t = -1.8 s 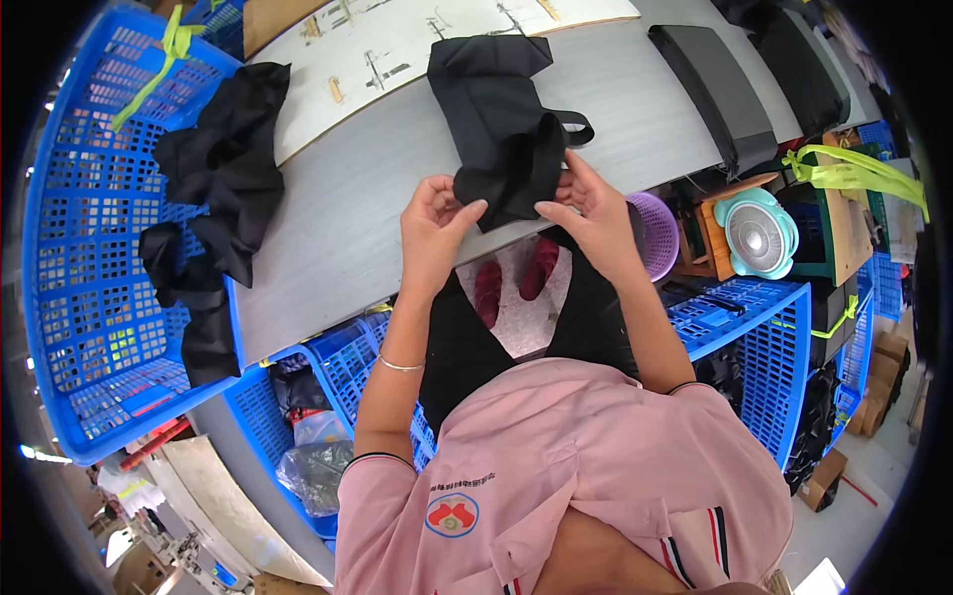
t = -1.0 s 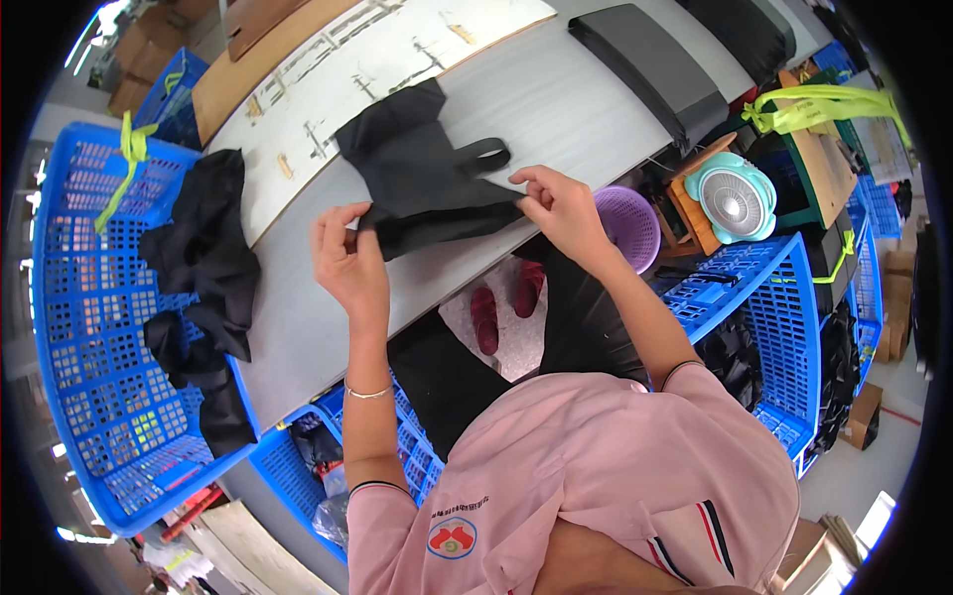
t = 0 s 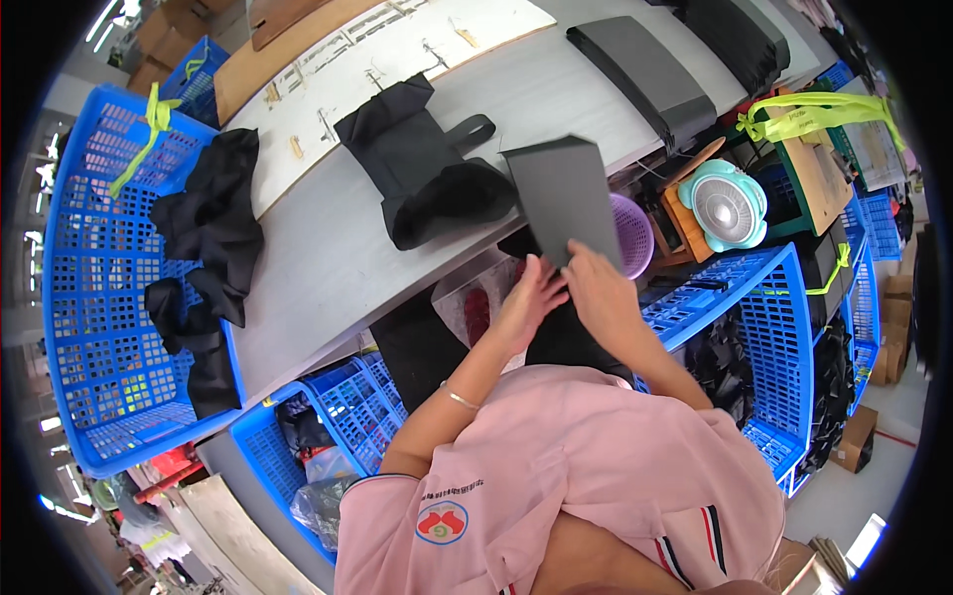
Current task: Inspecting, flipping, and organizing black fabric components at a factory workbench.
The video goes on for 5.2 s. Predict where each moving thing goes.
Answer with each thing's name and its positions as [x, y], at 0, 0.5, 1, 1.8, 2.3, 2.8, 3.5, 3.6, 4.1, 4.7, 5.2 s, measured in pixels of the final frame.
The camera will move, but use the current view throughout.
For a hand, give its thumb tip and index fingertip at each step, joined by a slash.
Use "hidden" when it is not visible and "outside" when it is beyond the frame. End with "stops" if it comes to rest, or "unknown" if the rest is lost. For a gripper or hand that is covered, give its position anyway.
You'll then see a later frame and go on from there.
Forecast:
black fabric pouch with loop: [417, 164] [417, 164] [417, 164] [380, 169] [441, 180] [480, 194] [494, 199] [493, 199] [474, 169] [462, 191] [477, 185]
dark gray stiff insert sheet: [566, 205] [536, 270] [502, 267] hidden hidden hidden hidden hidden hidden hidden hidden
left hand: [526, 255]/[560, 252] [562, 283]/[570, 268] [438, 260]/[423, 244] [450, 256]/[466, 234] [467, 309]/[480, 276] [473, 271]/[452, 230] [500, 286]/[483, 238] [497, 290]/[482, 239] [458, 285]/[431, 249] [467, 287]/[466, 271] [495, 283]/[493, 271]
right hand: [571, 271]/[576, 258] [593, 326]/[592, 322] [560, 314]/[553, 283] [515, 282]/[479, 242] [494, 260]/[486, 246] [515, 235]/[502, 217] [532, 223]/[510, 211] [533, 223]/[511, 211] [491, 239]/[491, 214] [482, 267]/[472, 247] [472, 264]/[470, 245]

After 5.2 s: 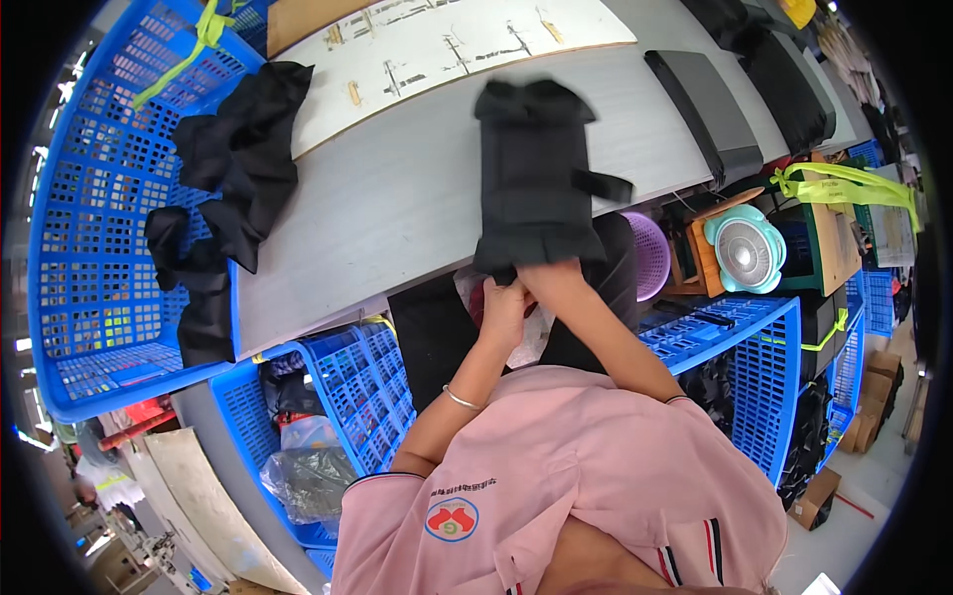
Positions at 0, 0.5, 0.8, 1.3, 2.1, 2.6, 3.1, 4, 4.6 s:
black fabric pouch with loop: [536, 176] [521, 195] [500, 245] [536, 309] [757, 366] hidden hidden hidden hidden
black fabric pouch with loop: [255, 201] [255, 201] [255, 201] [255, 201] [255, 201] [255, 201] [284, 186] [608, 297] [651, 294]
dark gray stiff insert sheet: hidden hidden [482, 188] [538, 238] hidden hidden hidden hidden hidden
left hand: [532, 276]/[532, 264] [507, 305]/[497, 308] [473, 264]/[483, 251] [474, 285]/[515, 277] [529, 306]/[532, 291] [292, 193]/[280, 195] [285, 165]/[280, 157] [542, 269]/[528, 239] [624, 358]/[607, 306]
right hand: [514, 253]/[514, 233] [502, 284]/[505, 269] [514, 329]/[512, 314] [598, 300]/[586, 290] [770, 395]/[782, 399] [624, 286]/[622, 265] [549, 267]/[540, 249] [568, 236]/[567, 202] [635, 258]/[626, 229]

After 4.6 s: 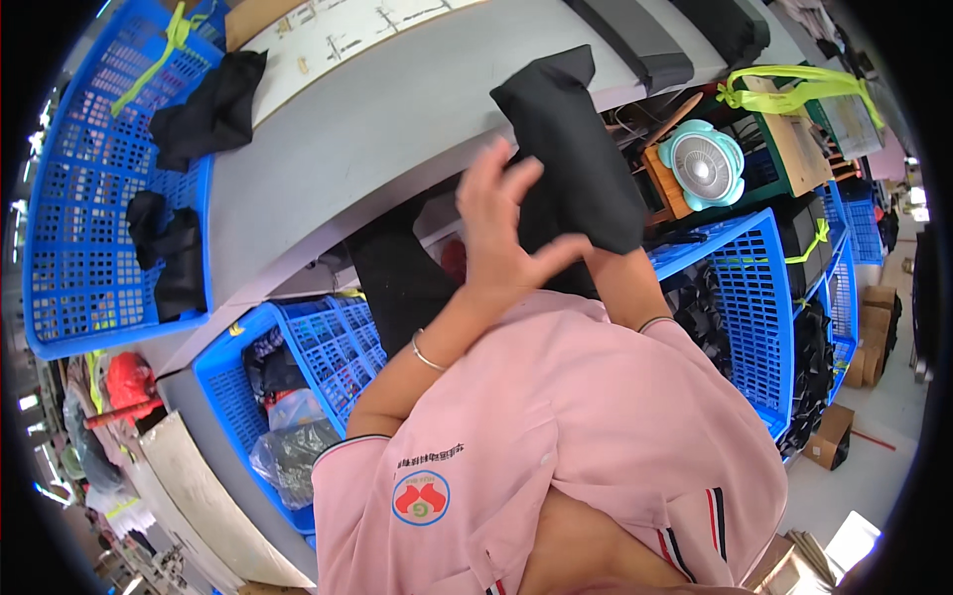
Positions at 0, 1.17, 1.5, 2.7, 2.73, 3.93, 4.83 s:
black fabric pouch with loop: [570, 149] [380, 155] [410, 175] [349, 216] [349, 222] [372, 184] [368, 132]
left hand: [567, 228]/[528, 165] [327, 128]/[337, 134] [370, 148]/[371, 147] [330, 171]/[319, 130] [320, 179]/[304, 138] [400, 193]/[380, 153] [355, 189]/[360, 168]
right hand: [548, 124]/[537, 104] [446, 166]/[459, 126] [439, 160]/[411, 151] [418, 245]/[417, 247] [421, 230]/[419, 233] [433, 150]/[433, 97] [447, 75]/[435, 64]

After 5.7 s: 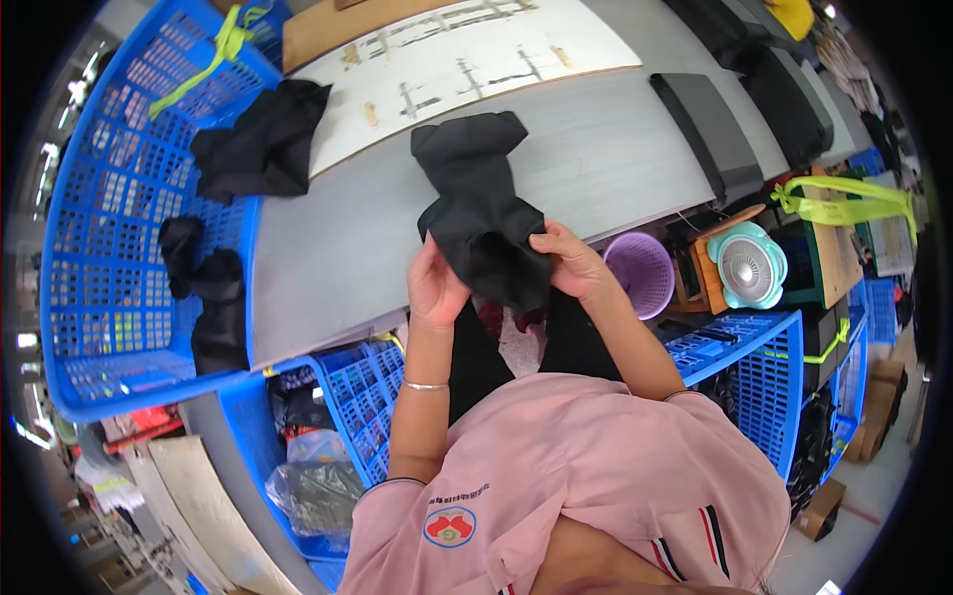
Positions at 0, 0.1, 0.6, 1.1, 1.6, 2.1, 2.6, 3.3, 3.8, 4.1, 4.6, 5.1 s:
black fabric pouch with loop: [479, 208] [490, 199] [487, 175] [479, 175] [484, 185] [484, 185] [484, 185] [484, 185] [504, 168] [531, 201] [548, 207] [558, 215]
dark gray stiff insert sheet: [707, 131] [707, 131] [707, 131] [707, 131] [707, 131] [697, 152] [604, 288] [540, 300] [548, 294] hidden hidden hidden
left hand: [418, 235]/[445, 212] [426, 230]/[455, 207] [443, 228]/[417, 212] [453, 251]/[417, 216] [443, 270]/[396, 250] [524, 290]/[523, 267] [570, 282]/[621, 287] [475, 288]/[466, 273] [481, 248]/[491, 224] [568, 317]/[585, 303] [540, 300]/[512, 250] [536, 300]/[540, 258]
right hand: [531, 238]/[509, 221] [547, 221]/[517, 208] [552, 200]/[555, 191] [550, 206]/[560, 196] [697, 141]/[717, 127] [687, 188]/[687, 184] [605, 342]/[600, 336] [589, 341]/[578, 312] [573, 318]/[570, 278] [531, 277]/[533, 268] [567, 230]/[547, 213] [574, 240]/[554, 224]

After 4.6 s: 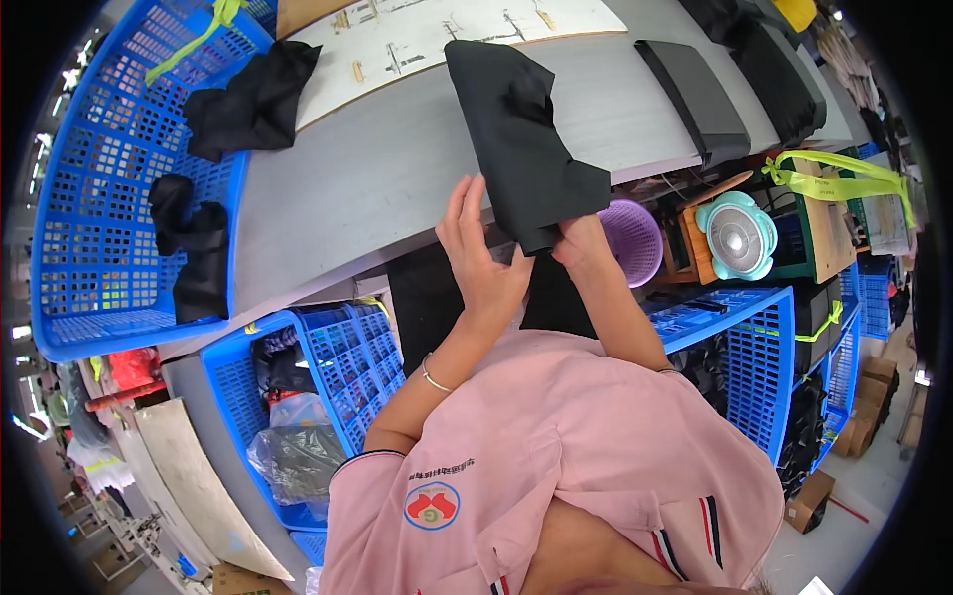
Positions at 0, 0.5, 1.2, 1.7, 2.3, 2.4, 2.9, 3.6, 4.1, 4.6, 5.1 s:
black fabric pouch with loop: [521, 141] [531, 149] [532, 142] [494, 142] [472, 146] [460, 159] [449, 165] [442, 238] [493, 264] [498, 235] [508, 228]
dark gray stiff insert sheet: hidden hidden hidden hidden hidden hidden hidden hidden [476, 196] [489, 158] hidden
left hand: [516, 240]/[486, 184] [511, 239]/[513, 191] [507, 246]/[489, 202] [466, 241]/[465, 222] [496, 252]/[487, 225] [497, 259]/[493, 242] [450, 275]/[447, 270] [444, 256]/[441, 239] [465, 282]/[475, 261] [455, 224]/[475, 217] [473, 239]/[467, 239]
right hand: [543, 171]/[525, 157] [550, 182]/[532, 168] [527, 185]/[524, 165] [484, 222]/[472, 201] [455, 231]/[457, 211] [443, 237]/[443, 213] [460, 245]/[468, 230] [488, 320]/[484, 319] [536, 240]/[515, 239] [529, 204]/[527, 201] [533, 241]/[539, 210]

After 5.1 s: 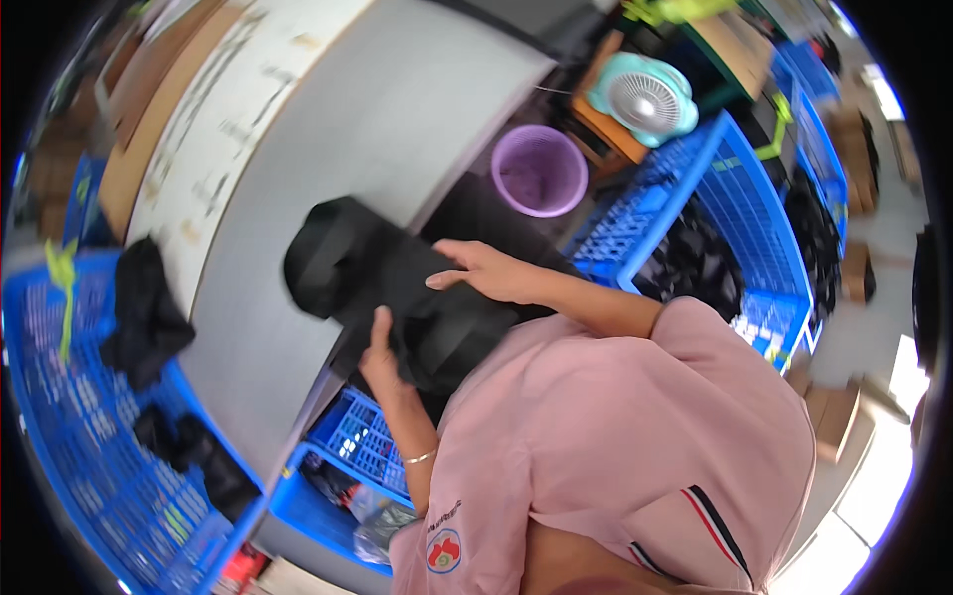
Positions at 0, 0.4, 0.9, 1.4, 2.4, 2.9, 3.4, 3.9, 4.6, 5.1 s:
black fabric pouch with loop: [399, 290] [417, 254] [538, 195] [745, 276] hidden hidden hidden hidden hidden hidden
black fabric pouch with loop: [144, 339] [144, 339] [144, 339] [144, 339] [144, 339] [144, 339] [156, 397] [333, 260] [421, 250] [409, 168]
left hand: [383, 309]/[381, 303] [400, 277]/[411, 269] [517, 229]/[511, 231] [526, 270]/[523, 257] [521, 289]/[522, 264] [209, 300]/[195, 313] [162, 400]/[137, 409] [448, 314]/[451, 278] [314, 229]/[303, 224] [491, 272]/[441, 252]
right hand: [433, 276]/[421, 236] [516, 258]/[517, 249] [593, 232]/[585, 206] [736, 295]/[726, 308] unknown

